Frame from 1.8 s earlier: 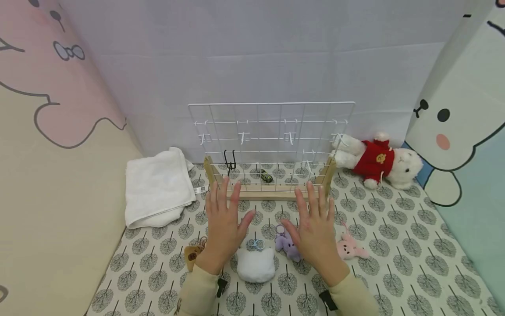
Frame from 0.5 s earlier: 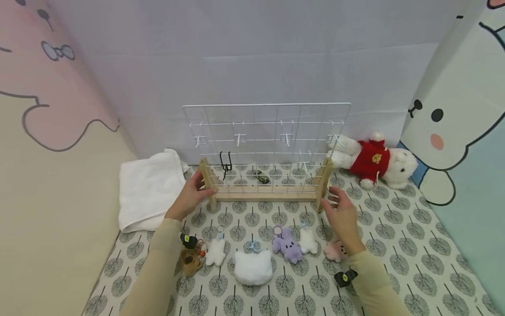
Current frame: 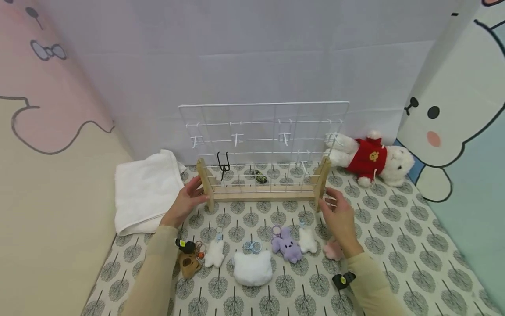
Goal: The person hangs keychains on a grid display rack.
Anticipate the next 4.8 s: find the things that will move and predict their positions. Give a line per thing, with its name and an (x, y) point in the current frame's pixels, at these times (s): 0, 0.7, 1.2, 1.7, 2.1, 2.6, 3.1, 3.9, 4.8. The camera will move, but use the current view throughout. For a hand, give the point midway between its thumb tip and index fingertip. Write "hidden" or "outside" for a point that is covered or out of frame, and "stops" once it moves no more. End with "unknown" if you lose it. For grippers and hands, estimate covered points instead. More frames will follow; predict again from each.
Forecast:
pink plush keychain: (332, 250) (332, 250) (332, 250) (337, 247) (336, 247) (336, 242) (333, 201) (331, 201) (323, 181)
right hand: (321, 194) (341, 216) (335, 216) (335, 217) (337, 218) (346, 208) (348, 187) (347, 174) (350, 151)

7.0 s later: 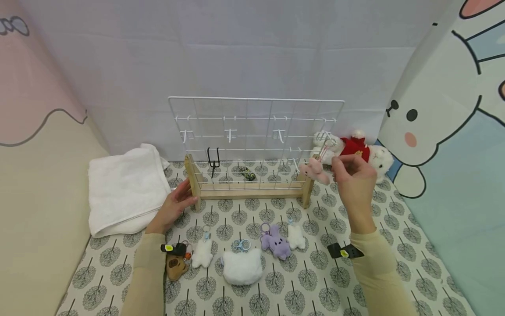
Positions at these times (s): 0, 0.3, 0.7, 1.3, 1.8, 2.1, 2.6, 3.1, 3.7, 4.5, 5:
small white plush keychain: (296, 236) (296, 236) (296, 236) (296, 236) (296, 236) (296, 236) (296, 236) (295, 237) (295, 237) (290, 227) (291, 209)
right hand: (334, 159) (327, 173) (323, 183) (303, 201) (292, 212) (290, 213) (288, 215) (289, 216) (290, 219) (292, 206) (294, 192)

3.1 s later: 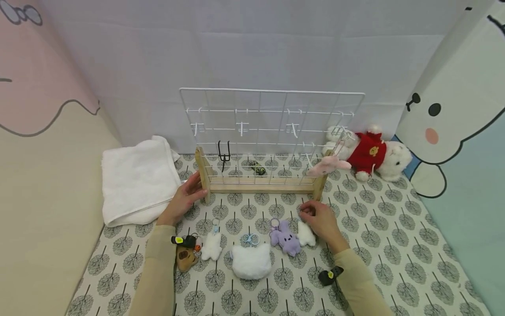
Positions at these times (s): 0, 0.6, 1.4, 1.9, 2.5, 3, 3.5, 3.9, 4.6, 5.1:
small white plush keychain: (305, 233) (306, 234) (301, 224) (302, 205) (307, 197) (305, 188) (303, 183) (301, 179) (301, 181) (298, 178)
right hand: (299, 212) (300, 216) (303, 202) (306, 188) (308, 179) (310, 171) (312, 167) (312, 167) (309, 168) (307, 171)

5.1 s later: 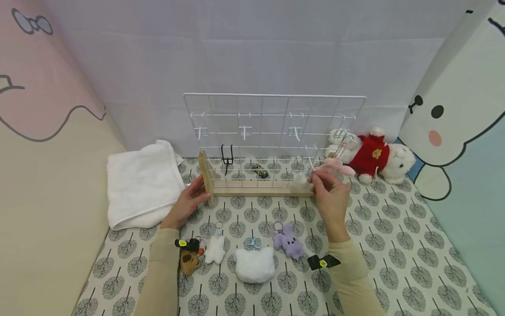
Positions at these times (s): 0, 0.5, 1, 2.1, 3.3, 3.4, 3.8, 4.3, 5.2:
right hand: (310, 174) (305, 185) (289, 201) (277, 222) stops

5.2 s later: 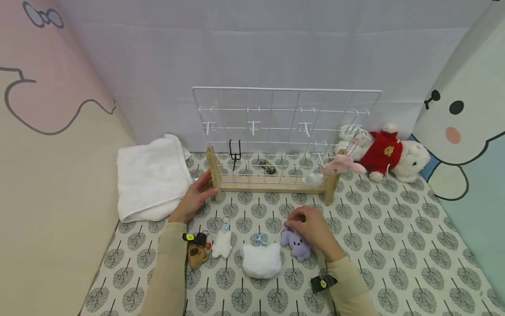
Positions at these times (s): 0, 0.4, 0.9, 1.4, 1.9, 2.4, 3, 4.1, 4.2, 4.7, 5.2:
purple plush keychain: (297, 243) (296, 240) (294, 231) (289, 213) (289, 205) (290, 199) (293, 183) (294, 158) (294, 156) (295, 151) (293, 152)
right hand: (286, 222) (288, 220) (292, 213) (295, 204) (296, 196) (299, 188) (302, 175) (308, 147) (309, 146) (310, 140) (307, 141)

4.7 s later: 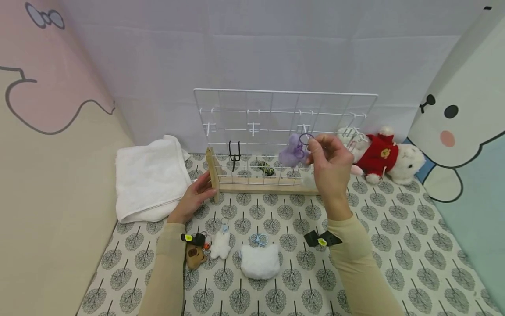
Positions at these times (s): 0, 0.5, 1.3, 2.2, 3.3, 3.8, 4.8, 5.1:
right hand: (309, 142) (306, 143) (305, 154) (288, 193) (272, 217) (265, 231) (261, 237) (261, 237)

